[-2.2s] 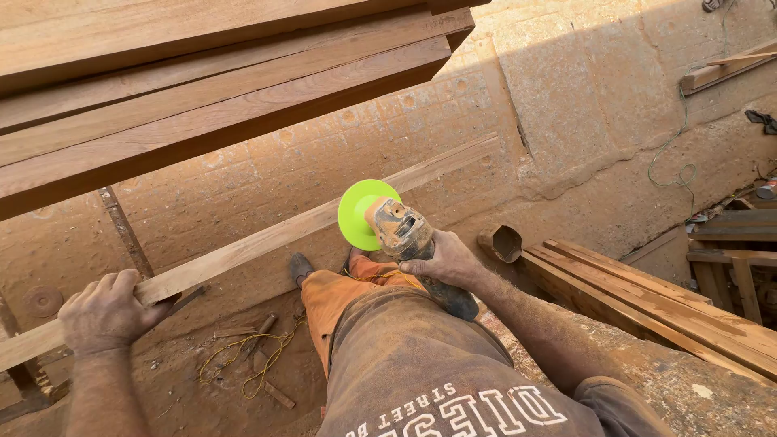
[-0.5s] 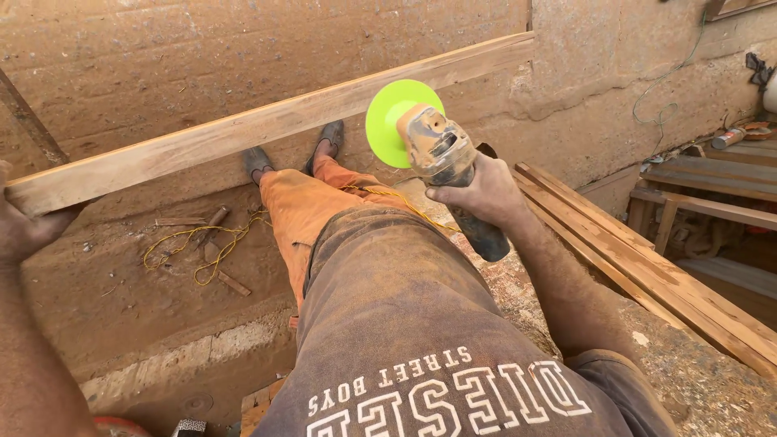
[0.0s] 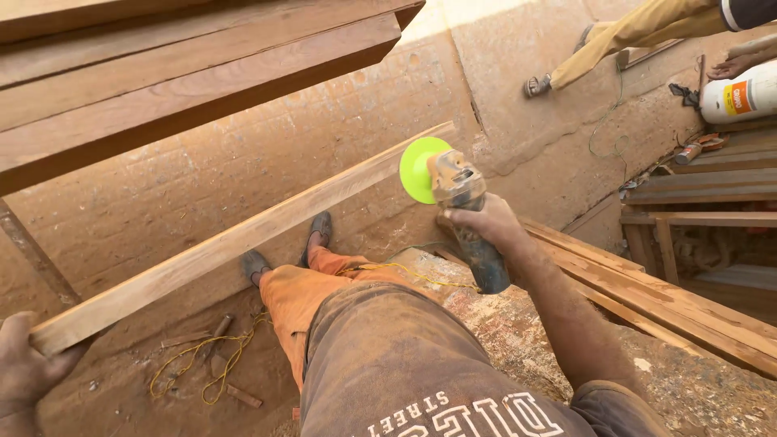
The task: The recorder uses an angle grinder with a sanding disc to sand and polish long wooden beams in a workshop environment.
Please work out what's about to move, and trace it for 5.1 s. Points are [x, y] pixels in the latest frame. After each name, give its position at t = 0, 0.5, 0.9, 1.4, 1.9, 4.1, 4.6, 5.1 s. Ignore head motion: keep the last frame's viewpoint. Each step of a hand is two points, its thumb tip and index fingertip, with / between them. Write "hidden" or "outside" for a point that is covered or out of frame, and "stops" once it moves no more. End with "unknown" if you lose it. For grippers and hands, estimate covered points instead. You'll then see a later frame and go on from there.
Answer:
angle grinder with green disc: [460, 204] [462, 198] [494, 173] [479, 198] [460, 221] [447, 232] [447, 227] [439, 228]
long pale wooden beam: [218, 251] [226, 243] [232, 241] [248, 239] [248, 236] hidden hidden [237, 249]
left hand: [95, 329]/[38, 336] [99, 327]/[43, 329] [104, 330]/[43, 321] [106, 326]/[57, 316] [108, 329]/[63, 317] unknown
right hand: [455, 210]/[458, 202] [455, 207]/[459, 203] [481, 173]/[483, 179] [467, 199]/[464, 195] [461, 224]/[446, 217] [450, 238]/[431, 227] [449, 231]/[433, 218] [443, 233]/[425, 222]

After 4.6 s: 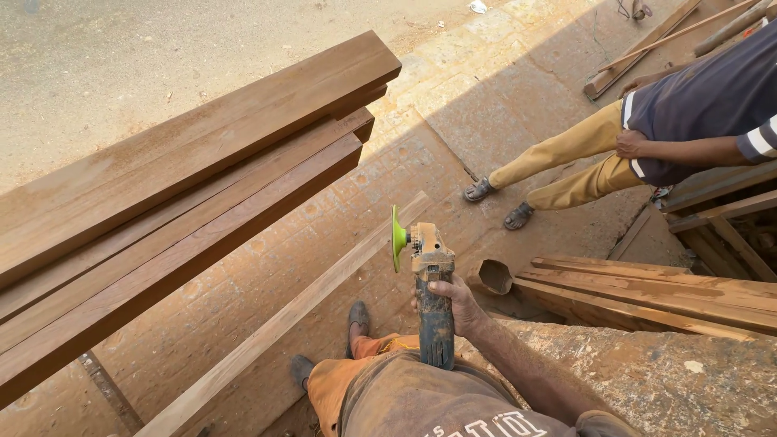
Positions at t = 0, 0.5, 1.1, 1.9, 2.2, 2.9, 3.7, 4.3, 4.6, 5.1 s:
angle grinder with green disc: [432, 280] [427, 283] [423, 281] [427, 283] [428, 285] [384, 281] [363, 302] [355, 300] [379, 306] [372, 293]
long pale wooden beam: hidden [265, 340] [274, 337] [285, 333] [295, 335] [251, 377] [264, 404] [264, 404] [264, 404] [219, 397]
right hand: [433, 284]/[420, 275] [429, 288]/[415, 280] [426, 287]/[411, 278] [430, 288]/[414, 278] [431, 292]/[413, 280] [389, 294]/[370, 279] [372, 316]/[349, 299] [380, 297]/[349, 297] [408, 318]/[353, 313] [373, 317]/[370, 298]

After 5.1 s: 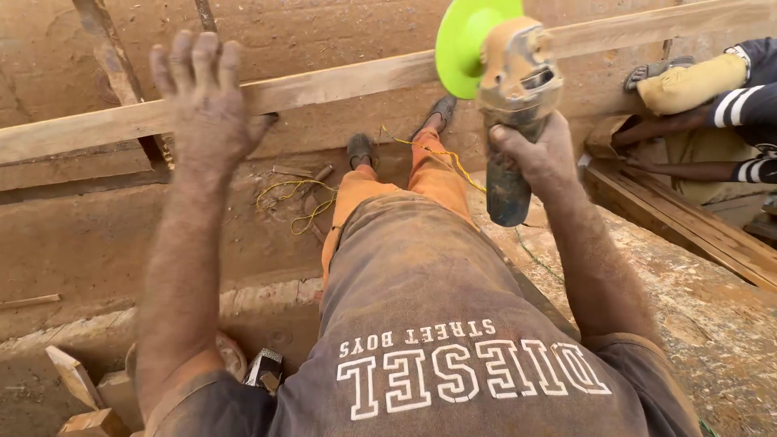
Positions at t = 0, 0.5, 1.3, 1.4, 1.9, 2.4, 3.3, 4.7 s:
angle grinder with green disc: [515, 103] [592, 100] [706, 92] [672, 109] [729, 100] [732, 55] [571, 89] [448, 146]
long pale wooden beam: [303, 89] [297, 74] [364, 74] [371, 81] [368, 95] [338, 80] [224, 98] [219, 150]
left hand: [283, 122]/[233, 51] [229, 114]/[194, 111] [237, 129]/[206, 115] [236, 136]/[207, 122] [241, 146]/[213, 133] [251, 133]/[217, 135] [247, 104]/[227, 107] [256, 102]/[234, 82]
right hand: [501, 131]/[499, 112] [570, 114]/[580, 104] [691, 85]/[704, 96] [655, 112]/[665, 107] [715, 96]/[720, 103] [706, 52]/[712, 64] [549, 104]/[566, 97] [440, 158]/[443, 139]

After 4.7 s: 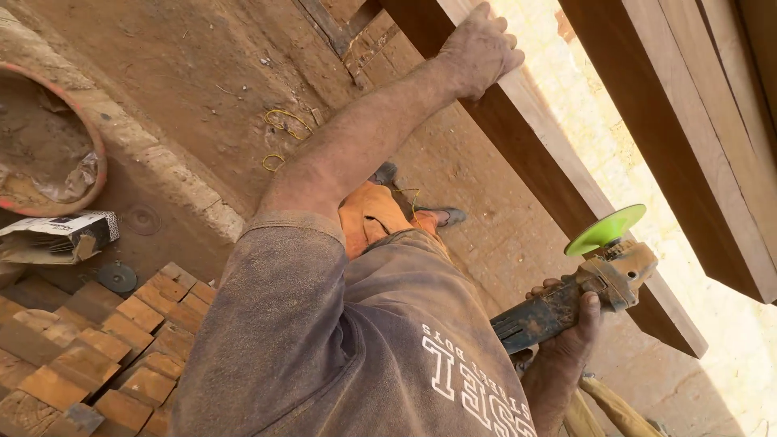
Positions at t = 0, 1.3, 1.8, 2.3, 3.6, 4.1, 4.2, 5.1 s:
angle grinder with green disc: [589, 291] hidden hidden [640, 252] [473, 279] [415, 280] [406, 274] [370, 121]
long pale wooden beam: [516, 115] [404, 28] [387, 0] [383, 11] [490, 86] [470, 53] [454, 44] outside
left hand: [481, 89]/[498, 63] [460, 77]/[468, 71] [463, 62]/[460, 63] [463, 74]/[467, 68] [460, 54]/[481, 46] [462, 34]/[484, 25] [454, 44]/[484, 25] outside

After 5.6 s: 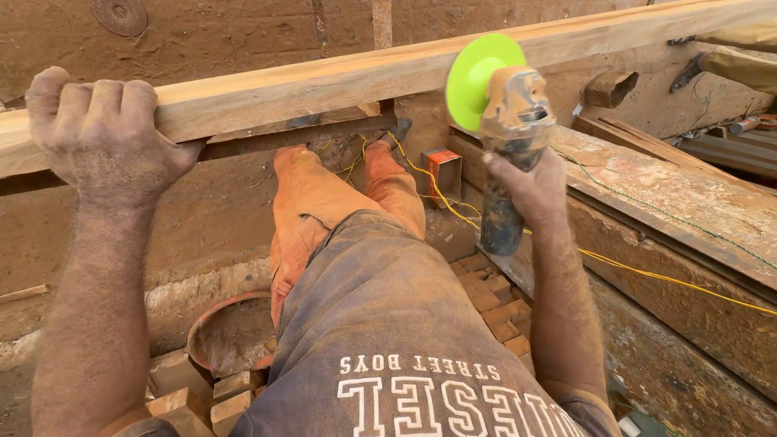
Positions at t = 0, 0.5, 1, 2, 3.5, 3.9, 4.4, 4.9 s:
angle grinder with green disc: [511, 136] [504, 147] [475, 165] [637, 115] [707, 120] [657, 138] [531, 160] [535, 216]
long pale wooden beam: [340, 83] [354, 80] [358, 80] [363, 81] [379, 85] [374, 82] [366, 80] [356, 94]
left hand: [168, 120]/[136, 131] [173, 118]/[136, 127] [191, 117]/[134, 107] [190, 131]/[138, 133] [174, 146]/[122, 130] [176, 137]/[114, 119] [149, 136]/[97, 126] [144, 138]/[94, 154]
right hand: [490, 160]/[503, 145] [482, 172]/[503, 146] [454, 198]/[479, 168] [630, 105]/[622, 111] [703, 111]/[696, 116] [640, 134]/[642, 131] [507, 183]/[520, 159] [537, 214]/[528, 201]

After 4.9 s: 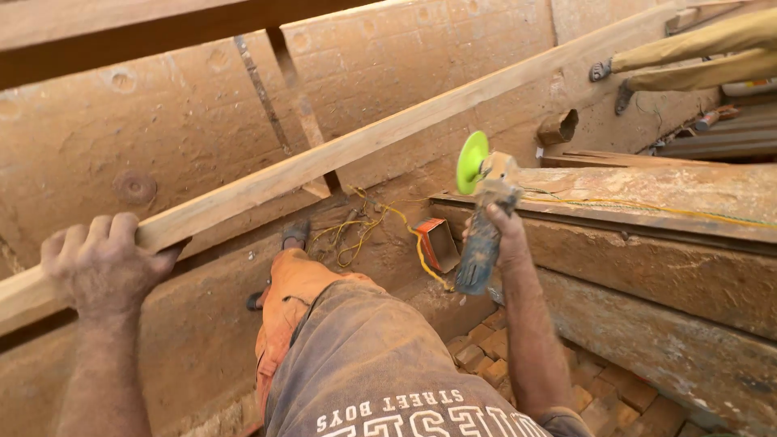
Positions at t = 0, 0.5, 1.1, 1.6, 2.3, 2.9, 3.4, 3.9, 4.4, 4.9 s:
angle grinder with green disc: [490, 212] [446, 280] [439, 283] [419, 269] [368, 287] [364, 286] [361, 292] [360, 287] hidden hidden
long pale wooden beam: [322, 160] [331, 143] [256, 150] [238, 192] [177, 255] [164, 226] [176, 228] [211, 240] [219, 239] [213, 247]
left hand: [166, 233]/[129, 252] [194, 234]/[147, 239] [305, 154]/[265, 139] [340, 173]/[312, 141] outside outside outside outside outside outside
right hand: [488, 208]/[482, 205] [445, 286]/[437, 282] [441, 290]/[432, 285] [422, 276]/[411, 278] [369, 291]/[356, 302] [364, 294]/[351, 304] stops

